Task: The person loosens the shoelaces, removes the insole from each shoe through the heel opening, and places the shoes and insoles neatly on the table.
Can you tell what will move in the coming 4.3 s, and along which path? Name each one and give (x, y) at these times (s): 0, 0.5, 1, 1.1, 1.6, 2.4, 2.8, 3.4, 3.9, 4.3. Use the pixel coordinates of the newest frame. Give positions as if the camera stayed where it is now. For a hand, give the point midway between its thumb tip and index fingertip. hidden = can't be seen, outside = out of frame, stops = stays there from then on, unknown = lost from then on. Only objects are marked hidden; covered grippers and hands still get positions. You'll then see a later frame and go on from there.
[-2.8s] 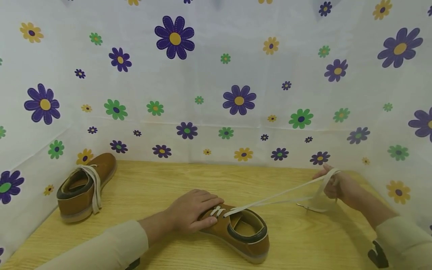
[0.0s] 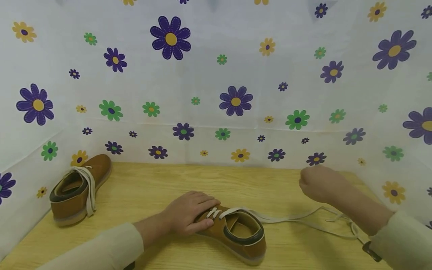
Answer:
right hand: (293, 182) (261, 185) (238, 210) (237, 217) (231, 237) (227, 229) (232, 222) (235, 221) (230, 213) (231, 207)

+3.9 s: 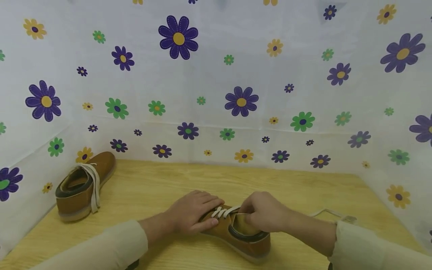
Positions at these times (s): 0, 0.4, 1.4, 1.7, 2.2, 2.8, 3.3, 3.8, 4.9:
right hand: (234, 213) (235, 207) (237, 226) (239, 228) (243, 227) (249, 230) (249, 231) (242, 228) (255, 230)

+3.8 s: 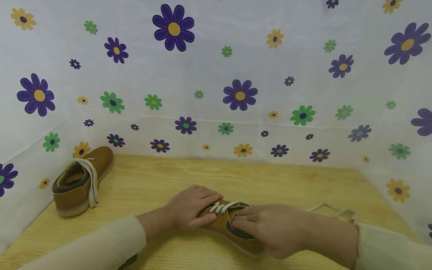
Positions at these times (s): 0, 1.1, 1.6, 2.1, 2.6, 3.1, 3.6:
tan insole: (239, 218) (244, 221) (248, 221) (244, 222) (240, 222) (244, 222) (257, 218)
right hand: (239, 224) (252, 226) (261, 227) (251, 231) (246, 230) (250, 228) (265, 216)

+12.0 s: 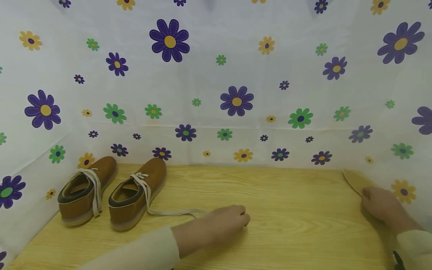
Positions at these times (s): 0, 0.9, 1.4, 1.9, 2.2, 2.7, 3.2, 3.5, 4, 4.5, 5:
brown shoe with white laces: (87, 191) (87, 191) (87, 191) (88, 189) (91, 188) (83, 183) (96, 165) (111, 161) (142, 163) (168, 172) (189, 186)
left hand: (235, 221) (149, 175) (126, 186) (91, 190) (95, 194) (85, 187) (95, 176) (108, 176) (134, 180) (158, 188) (178, 200)

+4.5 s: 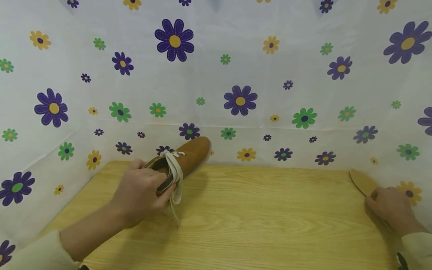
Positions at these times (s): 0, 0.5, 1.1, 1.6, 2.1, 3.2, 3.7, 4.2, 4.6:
brown shoe with white laces: (172, 170) (192, 184) (217, 205) (229, 213) (238, 218) (239, 221) (240, 222) (241, 223) (242, 225)
left hand: (162, 185) (181, 198) (205, 215) (225, 230) (241, 234) (222, 188) (226, 192) (223, 200) (222, 207)
right hand: (355, 194) (355, 193) (355, 194) (355, 193) (355, 193) (302, 186) (266, 201) (256, 210) (253, 222)

